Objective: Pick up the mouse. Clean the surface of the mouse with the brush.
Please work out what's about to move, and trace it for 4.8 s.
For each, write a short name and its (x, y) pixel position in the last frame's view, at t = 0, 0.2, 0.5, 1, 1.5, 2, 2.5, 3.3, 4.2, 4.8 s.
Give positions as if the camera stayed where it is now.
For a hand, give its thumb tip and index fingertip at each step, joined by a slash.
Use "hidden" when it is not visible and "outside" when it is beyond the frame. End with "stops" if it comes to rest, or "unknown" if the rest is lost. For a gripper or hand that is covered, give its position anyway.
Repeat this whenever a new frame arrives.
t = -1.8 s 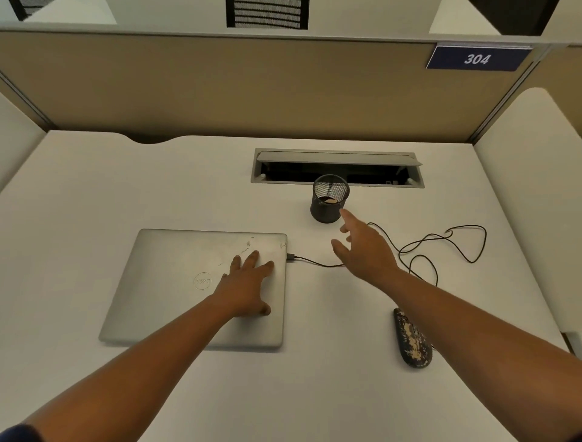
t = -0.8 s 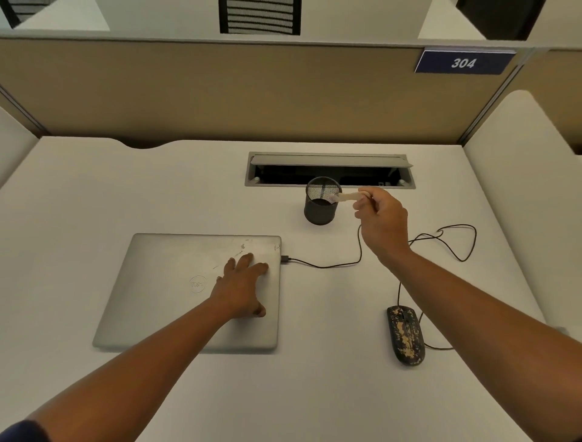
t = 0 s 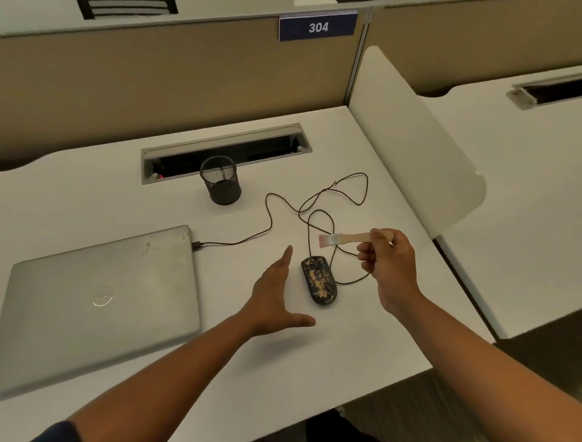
small wooden-handled brush: (356, 238) (373, 254) (384, 263) (401, 273) (490, 426) outside outside outside outside outside
black wired computer mouse: (319, 280) (319, 280) (320, 280) (330, 289) (375, 389) outside outside outside outside outside
left hand: (318, 322)/(290, 245) (331, 321)/(297, 243) (333, 313)/(303, 240) (344, 325)/(317, 247) outside/(391, 335) outside outside outside outside outside
right hand: (376, 233)/(372, 236) (396, 251)/(389, 253) (401, 261)/(392, 259) (412, 271)/(407, 271) (495, 421)/(490, 414) outside outside outside outside outside

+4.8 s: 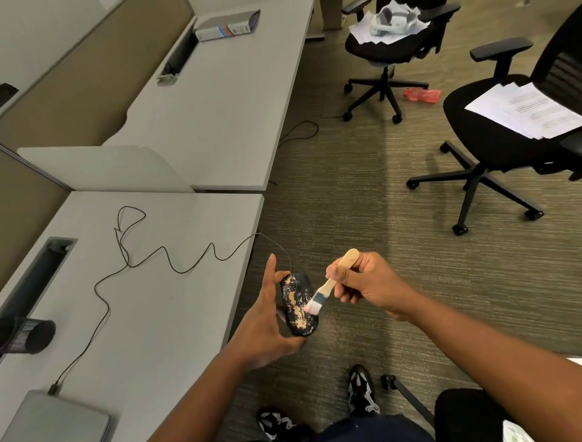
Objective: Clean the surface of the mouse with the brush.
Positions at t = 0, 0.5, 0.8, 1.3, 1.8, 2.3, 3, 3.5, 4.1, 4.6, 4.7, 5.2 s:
small wooden-handled brush: (332, 282) (335, 270) (338, 267) (339, 269) (337, 289) (336, 280) (334, 287) (339, 296) (337, 299) (347, 279) (344, 282) (323, 301)
black wired computer mouse: (299, 305) (303, 308) (304, 312) (308, 319) (306, 315) (297, 312) (293, 300) stops
left hand: (308, 347)/(271, 259) (311, 351)/(277, 261) (312, 356)/(278, 265) (315, 364)/(280, 271) (315, 358)/(278, 267) (309, 350)/(270, 265) (311, 336)/(261, 255) (307, 334)/(258, 258) (314, 335)/(258, 259) (307, 331)/(256, 258) stops
right hand: (328, 267)/(326, 274) (334, 259)/(332, 264) (336, 259)/(336, 262) (342, 268)/(337, 267) (341, 284)/(334, 290) (337, 276)/(335, 277) (339, 275)/(335, 279) (343, 285)/(336, 289) (337, 294)/(332, 295) (344, 277)/(344, 279) (341, 276)/(341, 278) (320, 300)/(319, 305)

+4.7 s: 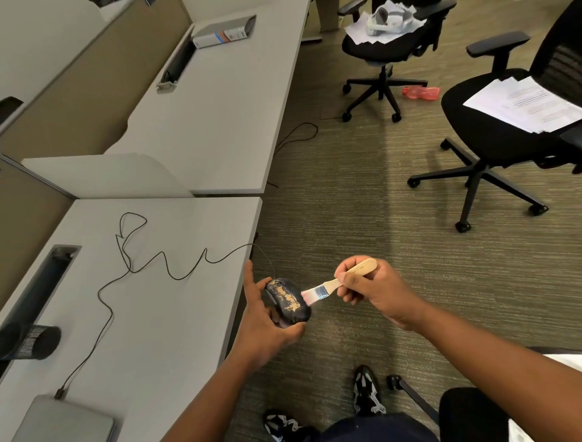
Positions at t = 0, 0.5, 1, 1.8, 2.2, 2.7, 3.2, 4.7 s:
small wooden-handled brush: (339, 282) (317, 301) (312, 306) (333, 291) (328, 292) (342, 283) (323, 291) (333, 280)
left hand: (305, 329)/(250, 260) (304, 328)/(250, 258) (304, 330)/(250, 258) (309, 334)/(257, 259) (313, 337)/(261, 263) (315, 340)/(264, 262) stops
right hand: (336, 276)/(336, 279) (315, 301)/(314, 305) (309, 308)/(305, 311) (329, 289)/(329, 294) (328, 285)/(326, 289) (341, 276)/(338, 280) (322, 282)/(321, 285) (338, 269)/(332, 278)

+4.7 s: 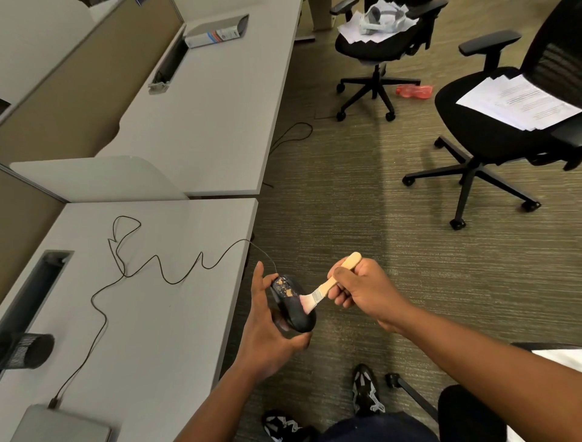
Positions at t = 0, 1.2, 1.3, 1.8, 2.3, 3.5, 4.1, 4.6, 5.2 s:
small wooden-handled brush: (331, 282) (323, 287) (315, 293) (324, 270) (336, 279) (332, 295) (327, 270) (336, 287) (336, 281)
right hand: (336, 271)/(330, 280) (317, 279)/(315, 288) (314, 283)/(310, 290) (322, 266)/(318, 270) (332, 271)/(329, 280) (337, 304)/(326, 298) (324, 268)/(319, 271) (332, 280)/(330, 288) (330, 275)/(325, 279)

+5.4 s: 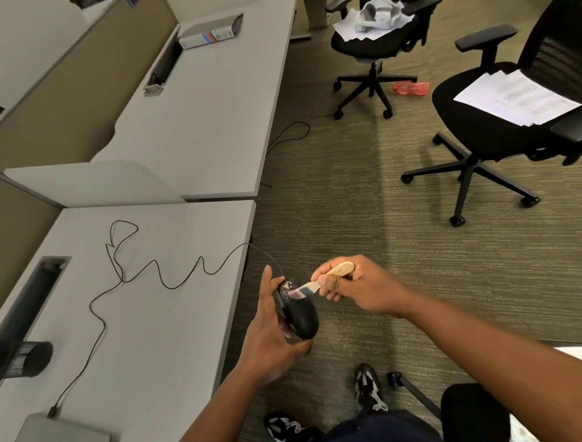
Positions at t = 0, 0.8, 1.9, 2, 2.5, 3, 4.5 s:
small wooden-handled brush: (322, 281) (333, 289) (324, 280) (324, 280) (325, 273) (326, 296) (330, 282)
black wired computer mouse: (298, 309) (296, 310) (308, 322) (308, 323) (310, 324) (310, 325) (314, 330)
left hand: (316, 348)/(267, 269) (315, 349)/(268, 270) (319, 361)/(279, 278) (319, 362)/(279, 278) (323, 366)/(284, 282) (321, 367)/(280, 281) (326, 372)/(285, 285)
right hand: (321, 281)/(314, 282) (329, 295)/(327, 291) (323, 288)/(321, 287) (322, 287)/(321, 287) (323, 279)/(320, 275) (322, 296)/(324, 298) (328, 286)/(328, 286)

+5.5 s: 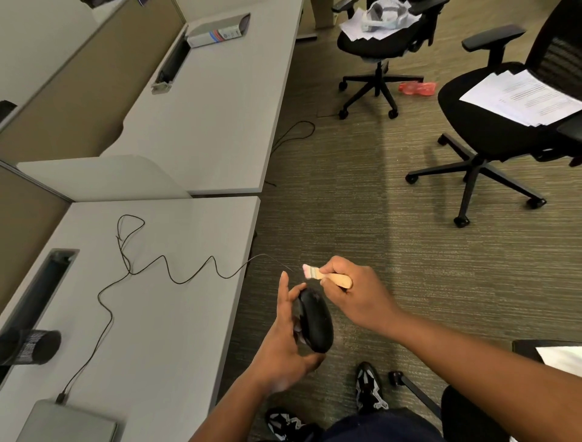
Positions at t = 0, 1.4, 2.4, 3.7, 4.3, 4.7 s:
small wooden-handled brush: (327, 276) (336, 277) (317, 283) (317, 283) (320, 293) (317, 279)
black wired computer mouse: (315, 320) (304, 312) stops
left hand: (324, 360)/(284, 275) (317, 347)/(275, 267) (317, 352)/(275, 271) (313, 353)/(275, 272) stops
right hand: (324, 281)/(321, 281) (331, 270)/(330, 278) (313, 277)/(309, 284) (314, 278)/(306, 287) (314, 280)/(309, 293) (315, 275)/(306, 285)

